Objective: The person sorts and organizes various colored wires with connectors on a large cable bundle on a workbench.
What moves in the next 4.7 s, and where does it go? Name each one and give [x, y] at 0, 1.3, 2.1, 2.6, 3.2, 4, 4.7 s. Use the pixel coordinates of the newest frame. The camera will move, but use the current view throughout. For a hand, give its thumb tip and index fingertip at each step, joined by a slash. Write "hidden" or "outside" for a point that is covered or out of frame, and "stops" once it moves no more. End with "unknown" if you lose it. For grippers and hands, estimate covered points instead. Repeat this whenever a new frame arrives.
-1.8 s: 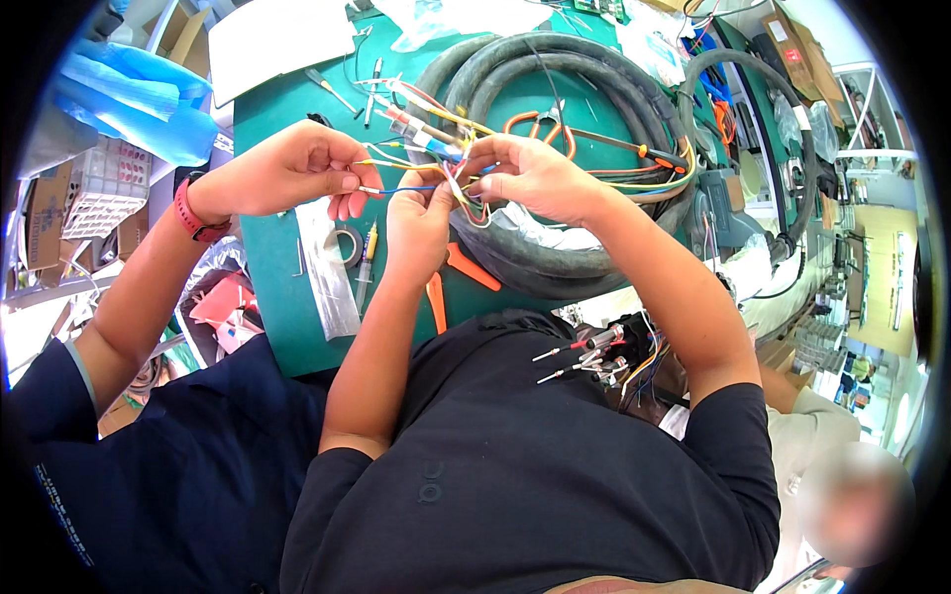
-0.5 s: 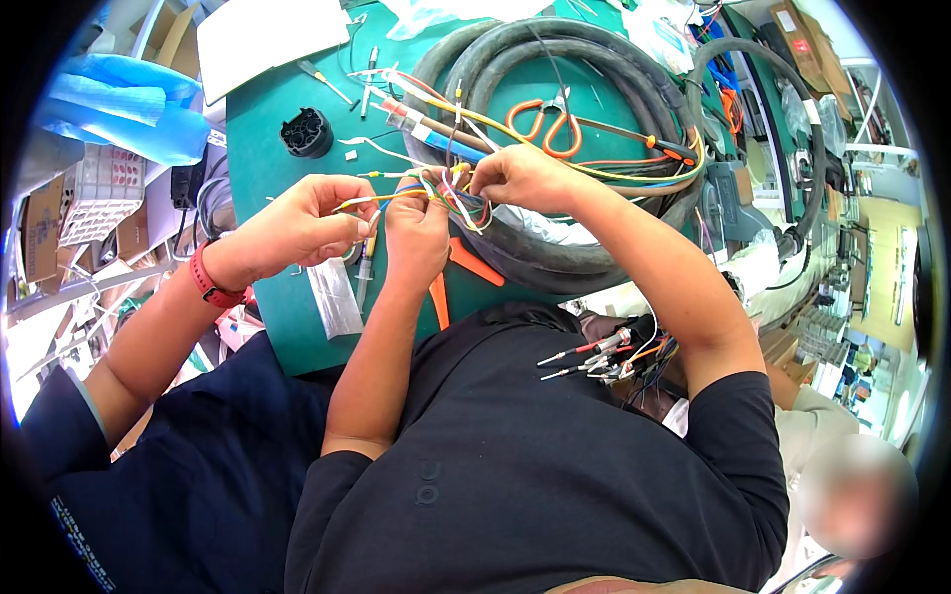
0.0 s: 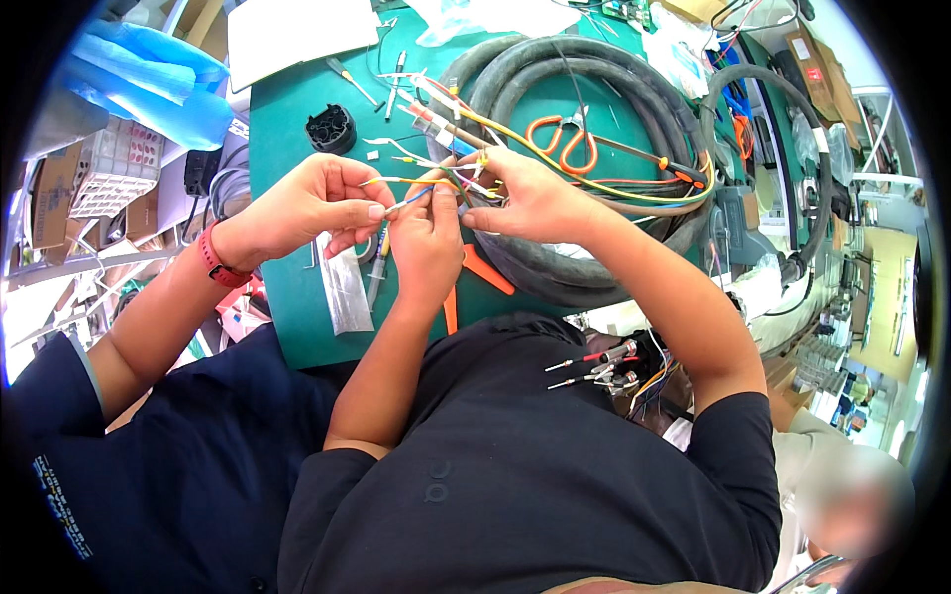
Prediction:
bunch of thin colored wires with connectors: [458, 181] [483, 178] [488, 176] [500, 172] [487, 175] [481, 176] [486, 192]
left hand: [441, 176]/[453, 158] [454, 163]/[454, 151] [470, 171]/[470, 164] [471, 159]/[471, 154] [469, 157]/[471, 156] [462, 158]/[464, 160] [457, 162]/[461, 161]
right hand: [476, 211]/[468, 171] [490, 178]/[486, 192] [485, 178]/[474, 180] [494, 172]/[479, 182] [492, 180]/[481, 190] [492, 181]/[485, 188] [496, 205]/[496, 197]

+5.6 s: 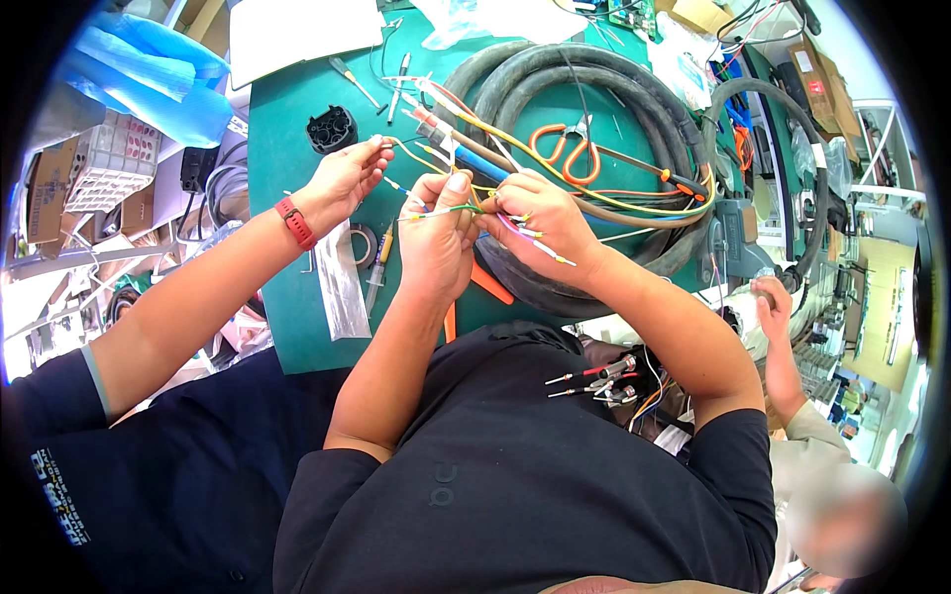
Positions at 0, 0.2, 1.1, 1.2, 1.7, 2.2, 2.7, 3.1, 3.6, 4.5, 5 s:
bunch of thin colored wires with connectors: [481, 208] [481, 198] [493, 184] [493, 185] [488, 188] [491, 192] [492, 192] [495, 189] [490, 193] [507, 198] [502, 198]
left hand: [454, 177]/[463, 178] [446, 175]/[466, 178] [478, 173]/[486, 165] [476, 174]/[484, 169] [469, 168]/[475, 171] [476, 175]/[466, 183] [484, 174]/[468, 187] [488, 173]/[474, 180] [477, 175]/[476, 176] [508, 183]/[505, 184] [498, 183]/[500, 184]
right hand: [490, 223]/[496, 216] [491, 212]/[498, 208] [499, 186]/[492, 201] [497, 189]/[491, 203] [492, 196]/[490, 208] [494, 193]/[489, 208] [492, 195]/[488, 210] [491, 196]/[490, 212] [487, 201]/[489, 210] [490, 208]/[478, 208] [486, 202]/[478, 211]

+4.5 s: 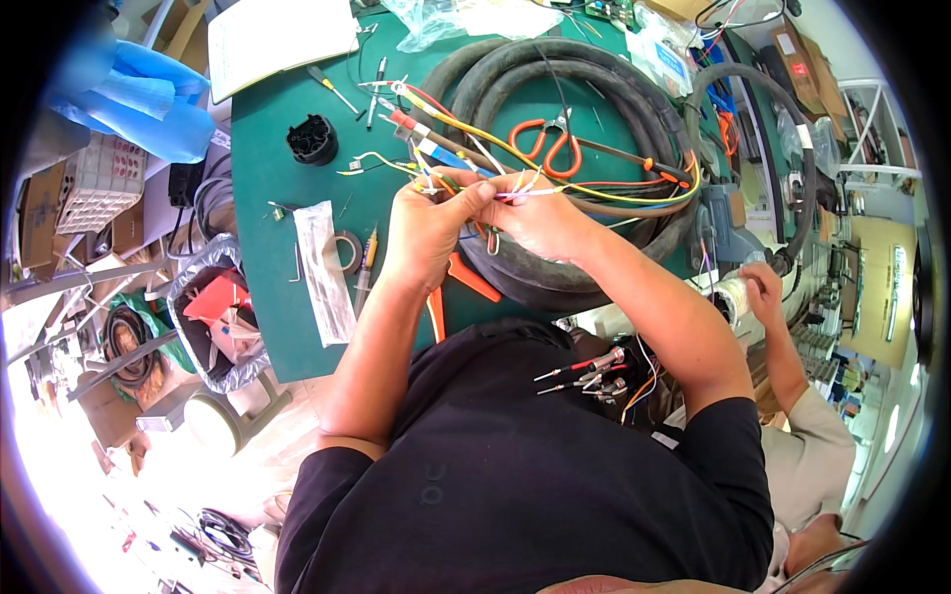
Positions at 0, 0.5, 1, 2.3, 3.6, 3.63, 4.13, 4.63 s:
left hand: [485, 182]/[483, 182] [476, 181]/[478, 183] [467, 183]/[460, 186] [480, 191]/[486, 198] [471, 183]/[476, 185] [469, 182]/[474, 184] [460, 185]/[469, 188] [470, 188]/[478, 189]
right hand: [471, 207]/[459, 207] [465, 201]/[458, 211] [492, 182]/[494, 191] [492, 185]/[486, 186] [502, 173]/[495, 173] [502, 174]/[495, 174] [497, 179]/[495, 180] [502, 173]/[492, 172]

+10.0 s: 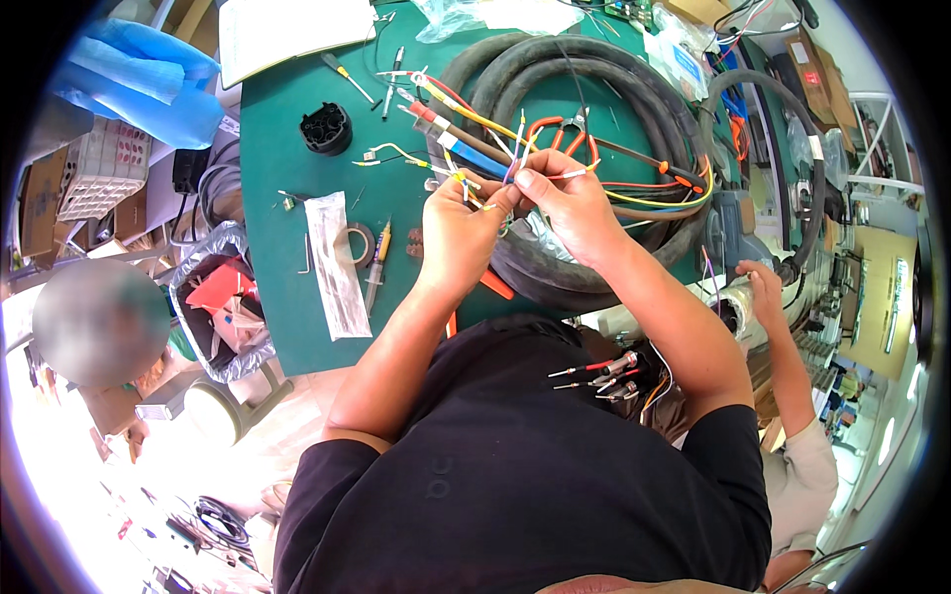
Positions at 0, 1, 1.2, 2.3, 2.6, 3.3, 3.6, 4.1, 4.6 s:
bunch of thin colored wires with connectors: [508, 180] [493, 197] [484, 186] [498, 166] [495, 165] [494, 170] [485, 164] [513, 146] [528, 161]
left hand: [517, 188]/[507, 194] [497, 198]/[496, 188] [485, 191]/[450, 147] [442, 159]/[451, 156] [441, 160]/[450, 158] [409, 164]/[417, 170] [410, 140]/[414, 149] [477, 122]/[483, 117] [485, 136]/[500, 141]
right hand: [523, 177]/[513, 170] [461, 220]/[435, 207] [462, 202]/[439, 199] [497, 158]/[492, 169] unknown

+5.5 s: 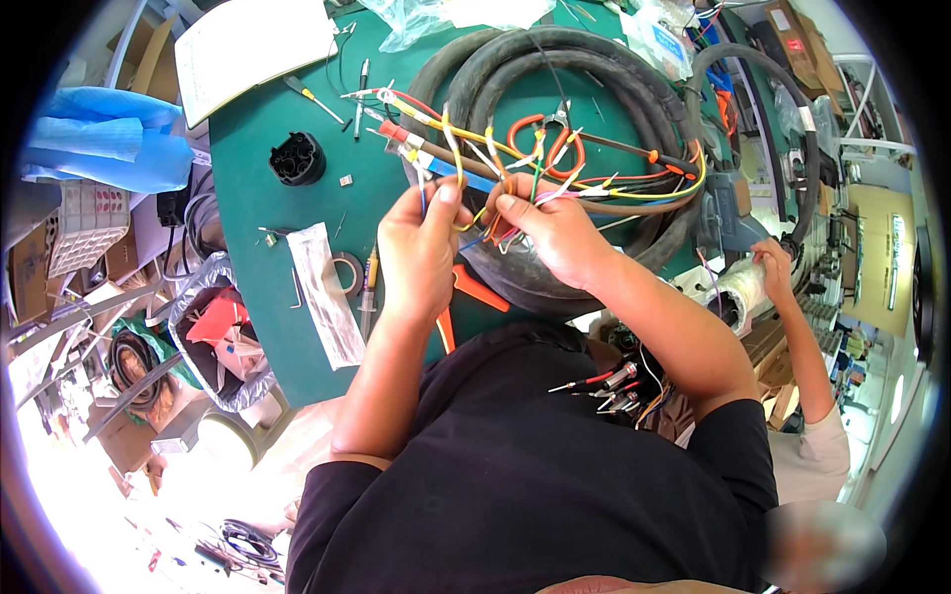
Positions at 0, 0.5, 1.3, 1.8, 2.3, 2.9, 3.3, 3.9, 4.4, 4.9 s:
bunch of thin colored wires with connectors: [496, 198] [468, 298] [566, 167] [481, 206] [459, 224] [492, 267] [508, 219] [541, 179] [548, 173] [551, 167]
thick blue wire with metal lug: [468, 178] [468, 178] [468, 178] [468, 178] [491, 182] [493, 129] [484, 123] stops
left hand: [446, 186]/[460, 189] [426, 275]/[443, 276] [459, 128]/[494, 121] [498, 225]/[509, 237] [478, 240]/[493, 258] [502, 295]/[508, 304] [511, 252]/[520, 262] [533, 229]/[528, 201] [512, 233]/[514, 223] [532, 268]/[521, 237]
right hand: [500, 198]/[494, 212] [490, 314]/[488, 303] [597, 119]/[588, 139] [537, 187]/[533, 153] [526, 209]/[523, 193] [529, 154]/[538, 150] [543, 286]/[513, 211] [537, 193]/[519, 197] [549, 179]/[535, 185] [550, 172]/[536, 179]

